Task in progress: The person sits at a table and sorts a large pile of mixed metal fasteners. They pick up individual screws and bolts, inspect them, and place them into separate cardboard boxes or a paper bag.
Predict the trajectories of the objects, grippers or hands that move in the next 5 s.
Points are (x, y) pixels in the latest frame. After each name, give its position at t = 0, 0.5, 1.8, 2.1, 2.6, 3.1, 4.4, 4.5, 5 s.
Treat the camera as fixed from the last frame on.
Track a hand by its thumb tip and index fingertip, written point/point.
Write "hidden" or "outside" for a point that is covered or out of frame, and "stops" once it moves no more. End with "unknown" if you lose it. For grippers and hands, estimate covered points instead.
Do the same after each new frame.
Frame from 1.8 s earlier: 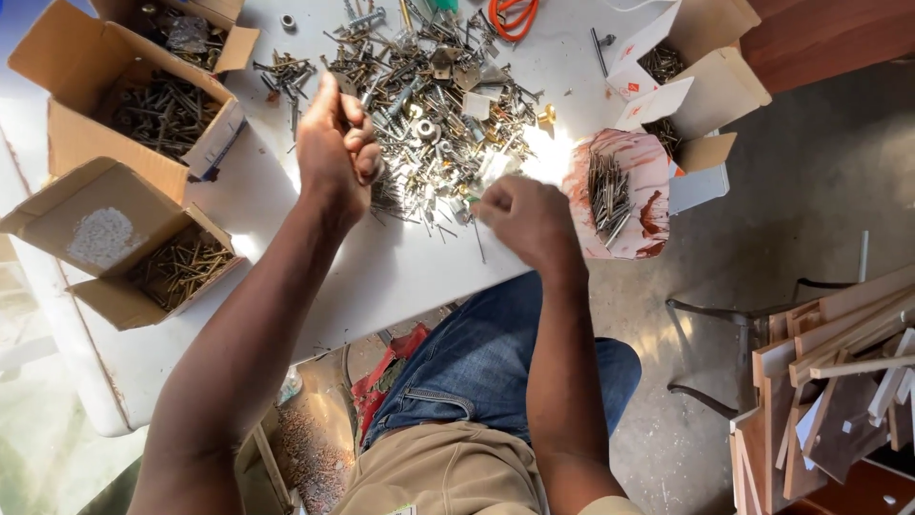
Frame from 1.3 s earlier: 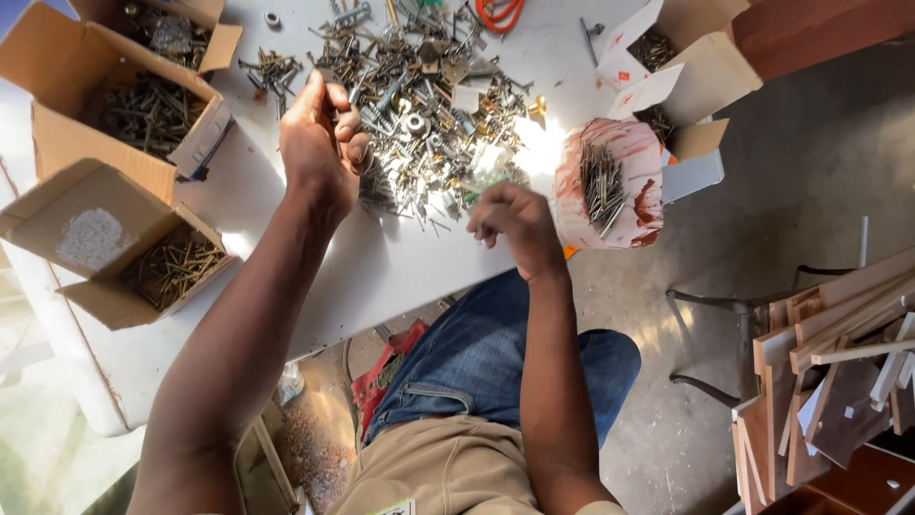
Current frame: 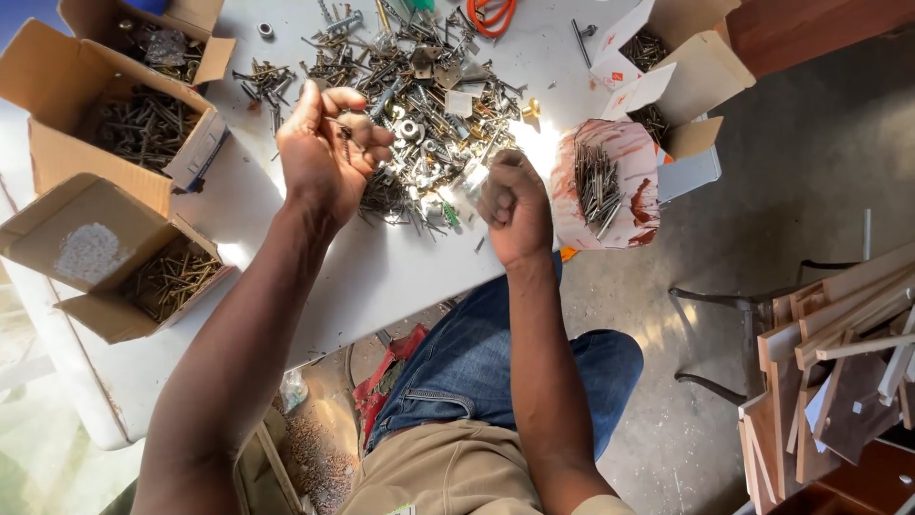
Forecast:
small clear plastic bag with green pieces: (469, 189) (483, 191) (483, 191) (483, 191) (483, 191) hidden (356, 175) (366, 174) (384, 167)
handful of dark screws: (345, 133) (312, 123) (323, 129) (346, 135) (375, 145) (379, 151) (306, 123) (298, 120) (312, 124)
small bunch of long nails: hidden hidden hidden (528, 213) (495, 207) hidden hidden hidden hidden
left hand: (307, 86)/(359, 106) (285, 79)/(329, 101) (299, 83)/(339, 113) (315, 86)/(360, 121) (335, 96)/(403, 111) (340, 110)/(405, 115) (278, 73)/(309, 113) (267, 70)/(301, 111) (290, 77)/(318, 115)
right hand: (493, 174)/(500, 167) (508, 212)/(515, 221) (516, 204)/(515, 203) (533, 207)/(522, 206) (500, 185)/(491, 186) (415, 124)/(396, 127) (372, 188)/(362, 153) (361, 192)/(370, 154) (503, 198)/(498, 204)

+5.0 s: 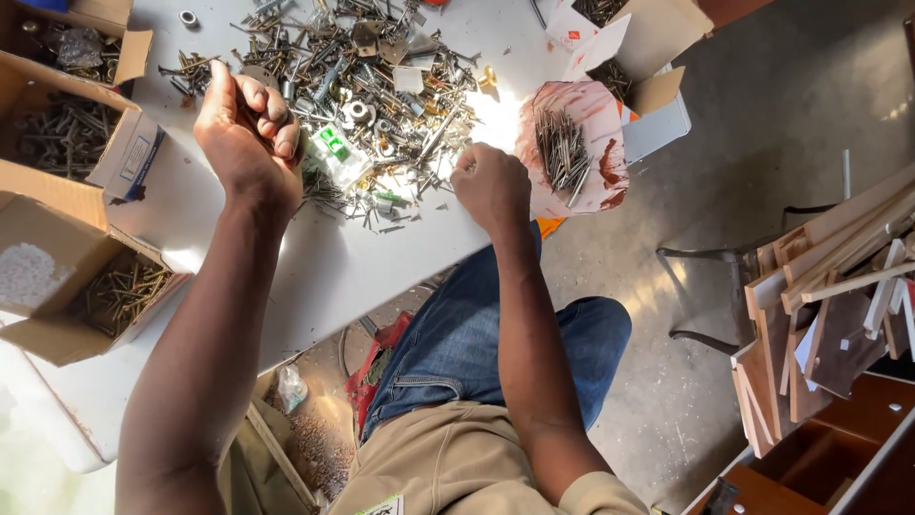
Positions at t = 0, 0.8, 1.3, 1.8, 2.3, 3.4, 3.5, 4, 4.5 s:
small bunch of long nails: hidden (471, 186) (466, 181) (462, 177) (458, 173) (451, 167) stops
right hand: (470, 176)/(464, 183) (468, 170)/(465, 167) (450, 170)/(455, 166) (422, 165)/(429, 181) (458, 154)/(454, 156) (453, 157)/(443, 156) (424, 139)/(433, 152) (390, 156)/(388, 148) (431, 131)/(450, 147)

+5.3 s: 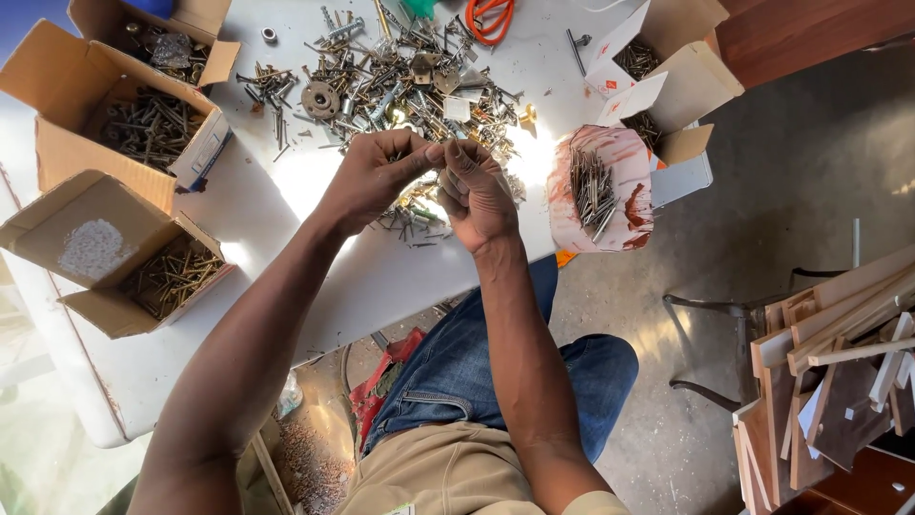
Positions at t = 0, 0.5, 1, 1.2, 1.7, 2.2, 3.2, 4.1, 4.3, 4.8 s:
small clear plastic bag with green pieces: (399, 168) (399, 168) (399, 168) (399, 168) (396, 166) (393, 165) (450, 101) stops
small bunch of long nails: (452, 180) (458, 173) (471, 169) (495, 175) (605, 179) hidden hidden hidden hidden hidden
left hand: (449, 149)/(440, 170) (433, 149)/(429, 147) (433, 141)/(425, 137) (426, 141)/(422, 136) (413, 148)/(411, 148) (363, 83)/(362, 102) (349, 92)/(358, 90) (271, 69)/(307, 91) (247, 67)/(293, 87) (272, 70)/(298, 70)
right hand: (451, 139)/(439, 151) (461, 137)/(447, 144) (486, 142)/(465, 152) (512, 144)/(484, 164) (605, 169)/(600, 172) (391, 193)/(407, 156) (419, 226)/(420, 209) (389, 173)/(384, 162) (418, 152)/(418, 140) (428, 195)/(427, 186)

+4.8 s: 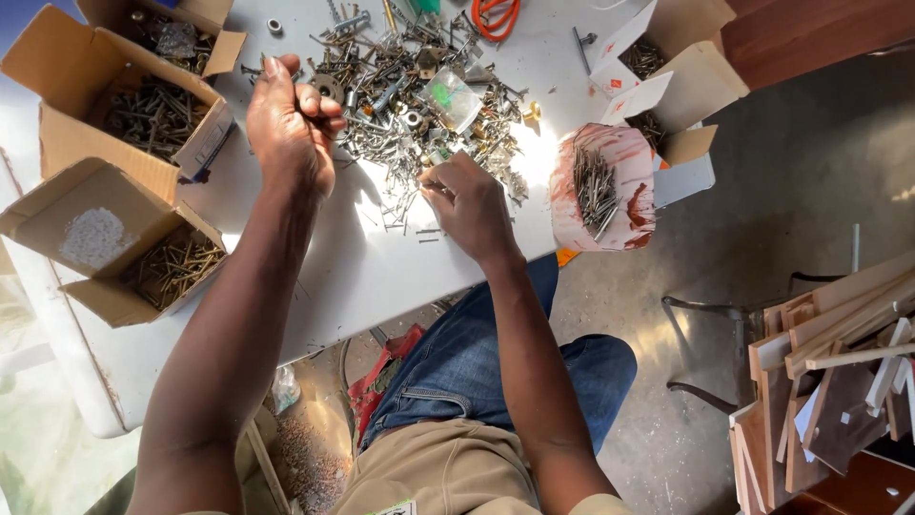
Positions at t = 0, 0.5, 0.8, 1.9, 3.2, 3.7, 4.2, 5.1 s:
handful of dark screws: hidden hidden hidden (338, 125) (368, 144) (371, 138) hidden hidden
left hand: (272, 65)/(297, 65) (250, 71)/(290, 86) (263, 67)/(299, 74) (271, 65)/(352, 80) (323, 84)/(398, 101) (325, 83)/(389, 93) (386, 98)/(399, 131) (206, 43)/(184, 68)
right hand: (427, 194)/(425, 184) (452, 189)/(452, 179) (444, 238)/(449, 229) (445, 238)/(431, 234) (390, 147)/(404, 164) (404, 125)/(407, 131) (412, 219)/(429, 250) (431, 236)/(458, 263)

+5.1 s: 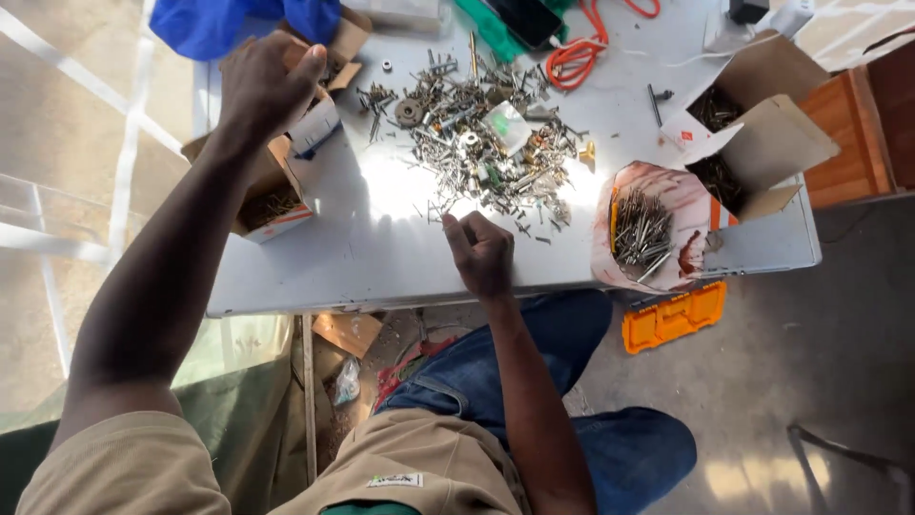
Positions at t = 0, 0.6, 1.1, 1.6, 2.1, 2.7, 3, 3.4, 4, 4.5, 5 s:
handful of thin silver nails: hidden hidden hidden (465, 186) (456, 189) (413, 163) (394, 152) hidden hidden (383, 143) (394, 149)
left hand: (318, 48)/(302, 63) (423, 142)/(420, 149) (417, 131)/(414, 146) (431, 143)/(434, 158) (443, 159)/(442, 167) (400, 144)/(417, 172) (392, 140)/(413, 151) (367, 104)/(375, 124) (363, 94)/(365, 133) (370, 105)/(388, 131) (371, 117)/(417, 121)
right hand: (449, 216)/(469, 247) (410, 214)/(458, 220) (460, 188)/(467, 195) (466, 170)/(460, 179) (459, 170)/(451, 185) (428, 133)/(413, 154) (398, 127)/(367, 133) (439, 195)/(452, 187) (436, 166)/(443, 148) (436, 156)/(443, 154) (392, 132)/(398, 136)

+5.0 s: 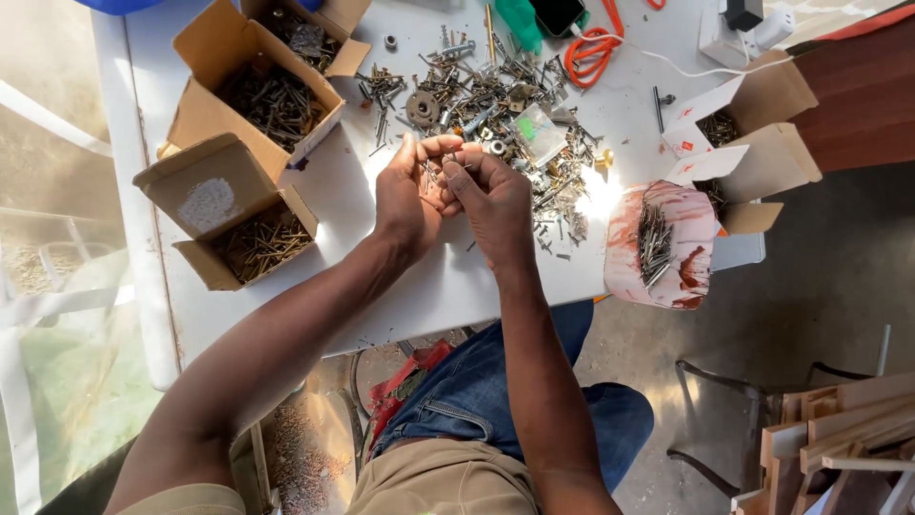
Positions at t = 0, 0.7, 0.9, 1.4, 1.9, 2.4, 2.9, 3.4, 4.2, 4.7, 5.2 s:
handful of thin silver nails: (430, 173) (408, 162) (403, 164) (408, 166) (420, 169) (434, 180) (433, 179) (429, 177) (433, 179) (445, 183) (446, 179)
left hand: (403, 132)/(458, 140) (387, 113)/(415, 146) (389, 106)/(407, 150) (401, 105)/(417, 151) (404, 116)/(431, 152) (404, 136)/(452, 142) (407, 135)/(457, 143) (409, 134)/(452, 147) (415, 135)/(450, 157) (424, 142)/(461, 162) (424, 141)/(460, 162)
right hand: (448, 164)/(447, 164) (499, 168)/(497, 165) (472, 207)/(470, 179) (485, 193)/(488, 192) (530, 168)/(522, 167) (452, 163)/(453, 169) (471, 158)/(460, 159) (436, 187)/(444, 187) (441, 211)/(446, 215) (451, 209)/(456, 209) (459, 196)/(460, 202)

